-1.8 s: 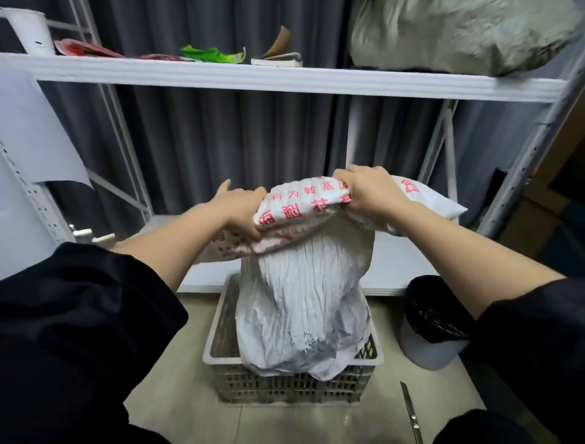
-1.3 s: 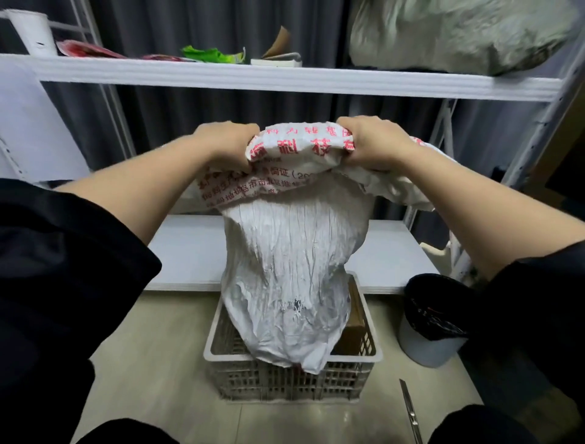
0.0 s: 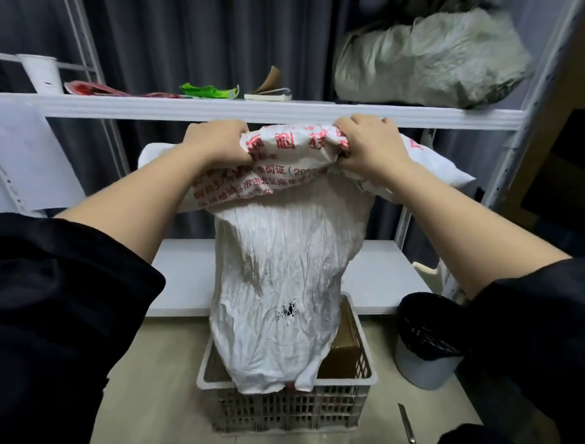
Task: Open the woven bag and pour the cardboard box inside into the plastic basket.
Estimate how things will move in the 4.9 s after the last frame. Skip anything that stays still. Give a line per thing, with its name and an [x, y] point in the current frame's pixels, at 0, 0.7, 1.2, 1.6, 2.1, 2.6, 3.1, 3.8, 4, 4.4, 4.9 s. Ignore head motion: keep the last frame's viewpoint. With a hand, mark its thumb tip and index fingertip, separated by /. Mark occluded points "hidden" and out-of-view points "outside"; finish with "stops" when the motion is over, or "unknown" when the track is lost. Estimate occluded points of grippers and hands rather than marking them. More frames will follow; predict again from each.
white woven bag with red print: [285, 240] [292, 197] [281, 220] [278, 218] [219, 205] [155, 211] [92, 208] [142, 340] [161, 351] [162, 368] [146, 382]
brown cardboard box with white shipping label: hidden hidden hidden hidden [314, 308] [279, 299] stops
left hand: [250, 155]/[249, 143] [246, 134]/[248, 113] [245, 160]/[247, 140] [248, 184]/[243, 129] [202, 127]/[187, 106] [159, 126]/[132, 106] [107, 115]/[77, 87] [139, 283]/[121, 267] [142, 309]/[124, 298] [144, 339]/[117, 327] [169, 391]/[164, 383]
right hand: [336, 157]/[340, 133] [350, 138]/[355, 111] [327, 174]/[338, 142] [318, 161]/[322, 141] [271, 155]/[273, 120] [237, 167]/[241, 119] [228, 179]/[224, 127] [220, 285]/[213, 263] [221, 307]/[218, 304] [222, 355]/[223, 353] [217, 392]/[217, 392]

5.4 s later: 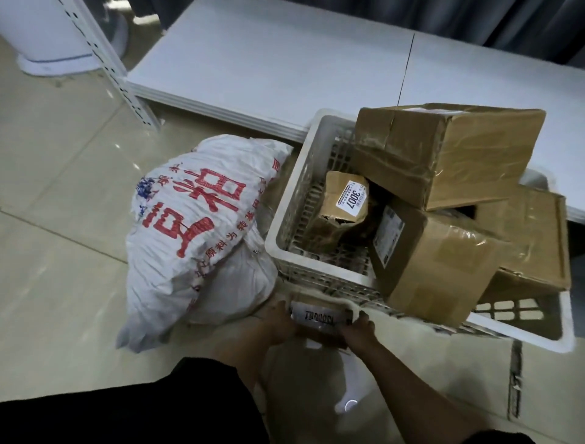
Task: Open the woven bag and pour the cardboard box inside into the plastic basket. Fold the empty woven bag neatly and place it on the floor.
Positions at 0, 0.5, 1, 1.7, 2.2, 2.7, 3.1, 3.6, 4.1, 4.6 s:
small flat cardboard box with printed tape: [320, 320] [308, 331] [317, 314] [348, 236] [369, 235] [369, 251] [350, 246] [328, 260] hidden hidden
medium brown taped cardboard box: [434, 264] [434, 264] [434, 264] [433, 244] [435, 236] [434, 236] [411, 244] [390, 250] stops
left hand: [302, 313]/[286, 304] [290, 315]/[285, 316] [281, 334]/[297, 291] [305, 242]/[319, 194] [315, 228]/[340, 183] [323, 239]/[348, 200] [314, 244]/[321, 194] [320, 210]/[312, 202] [224, 259]/[171, 208] [174, 206]/[168, 195]
right hand: [326, 322]/[355, 312] [322, 315]/[336, 311] [329, 347]/[341, 294] [402, 256]/[480, 212] [415, 232]/[482, 176] [434, 269]/[434, 178] [426, 281]/[416, 195] [403, 224]/[404, 224] [286, 246]/[288, 248] [291, 246]/[289, 246]

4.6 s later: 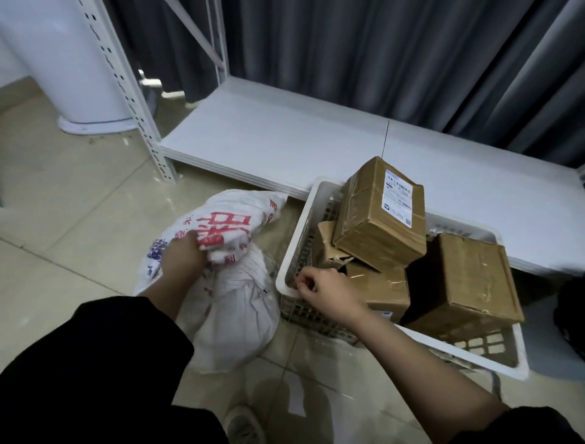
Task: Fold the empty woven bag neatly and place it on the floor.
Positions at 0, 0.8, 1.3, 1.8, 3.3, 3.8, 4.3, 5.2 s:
white woven bag with red print: [221, 270] [222, 131] [291, 80] [347, 99] outside [353, 15] [351, 95] [268, 180]
left hand: [201, 248]/[195, 239] outside outside outside outside outside unknown
right hand: [299, 283]/[296, 283] [389, 76]/[364, 130] outside/[385, 2] unknown

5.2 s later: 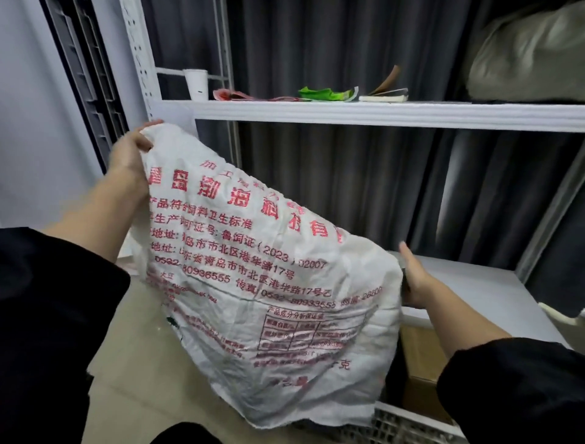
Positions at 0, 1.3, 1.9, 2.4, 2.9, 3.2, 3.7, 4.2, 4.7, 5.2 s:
white woven bag with red print: [270, 288] [305, 294] [303, 282] [288, 277] [305, 266] [310, 269] [286, 286] [232, 224] [235, 230] [255, 241]
left hand: [159, 148]/[165, 125] [143, 183]/[150, 175] [120, 182]/[139, 172] [149, 184]/[148, 168] [245, 139]/[245, 136] [345, 152]/[318, 162] [219, 134]/[227, 131] [186, 90]/[203, 79] unknown
right hand: [396, 243]/[369, 272] [432, 210]/[425, 219] [462, 196]/[459, 188] [403, 221]/[407, 220] [416, 159]/[409, 160] [358, 145]/[353, 149] [306, 189]/[289, 183] [331, 216]/[360, 199] [352, 191]/[362, 186] [381, 144]/[394, 141]

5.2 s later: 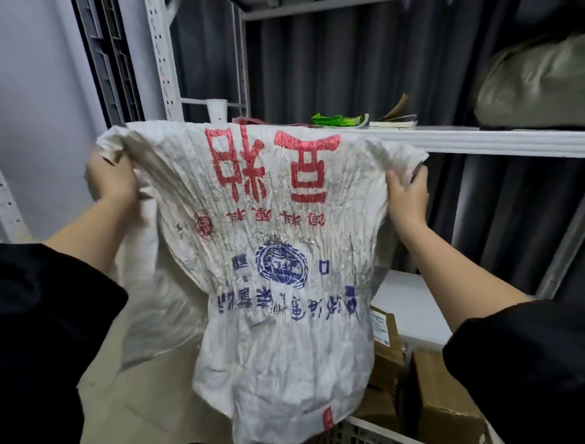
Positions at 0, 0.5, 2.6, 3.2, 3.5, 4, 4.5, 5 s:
white woven bag with red print: [270, 261] [283, 273] [267, 241] [272, 265] [274, 251] [308, 256] [326, 255] [330, 247]
left hand: [121, 152]/[120, 160] [203, 131]/[188, 126] [196, 134]/[211, 140] [202, 147]/[202, 144] [218, 140]/[226, 138] [233, 150]/[238, 157] [252, 208]/[254, 210] [286, 240]/[297, 234]
right hand: [390, 170]/[403, 167] [372, 156]/[388, 146] [363, 272]/[342, 285] [334, 375]/[335, 388] [350, 229]/[343, 223] [356, 179]/[358, 173] [371, 165]/[361, 160] [368, 188]/[360, 192]

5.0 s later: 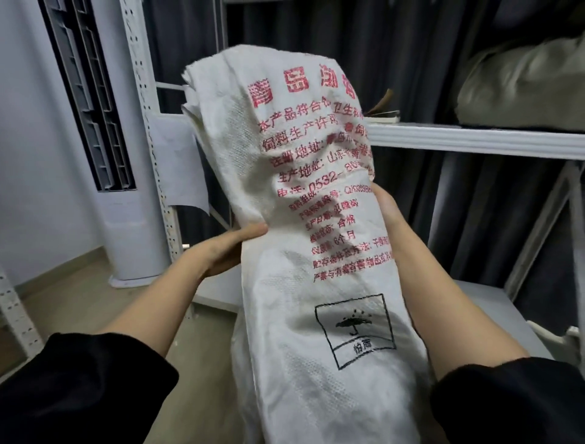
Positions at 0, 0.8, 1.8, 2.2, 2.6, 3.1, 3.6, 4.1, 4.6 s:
white woven bag with red print: [315, 243] [288, 273] [269, 306] [251, 315] [264, 327] [285, 259] [323, 289] [314, 291] [279, 290]
left hand: [270, 235]/[281, 229] [231, 204]/[237, 213] [249, 220]/[239, 205] [283, 235]/[290, 203] [286, 210]/[282, 195] [280, 235]/[269, 198] [280, 244]/[228, 208] [253, 275]/[276, 271] [230, 276]/[236, 278]
right hand: [355, 182]/[347, 187] [329, 243]/[326, 234] [304, 253]/[314, 199] [282, 283]/[286, 227] [300, 270]/[302, 260] [330, 243]/[336, 241] [383, 261]/[370, 271] [358, 245]/[358, 243] [317, 247]/[315, 242]

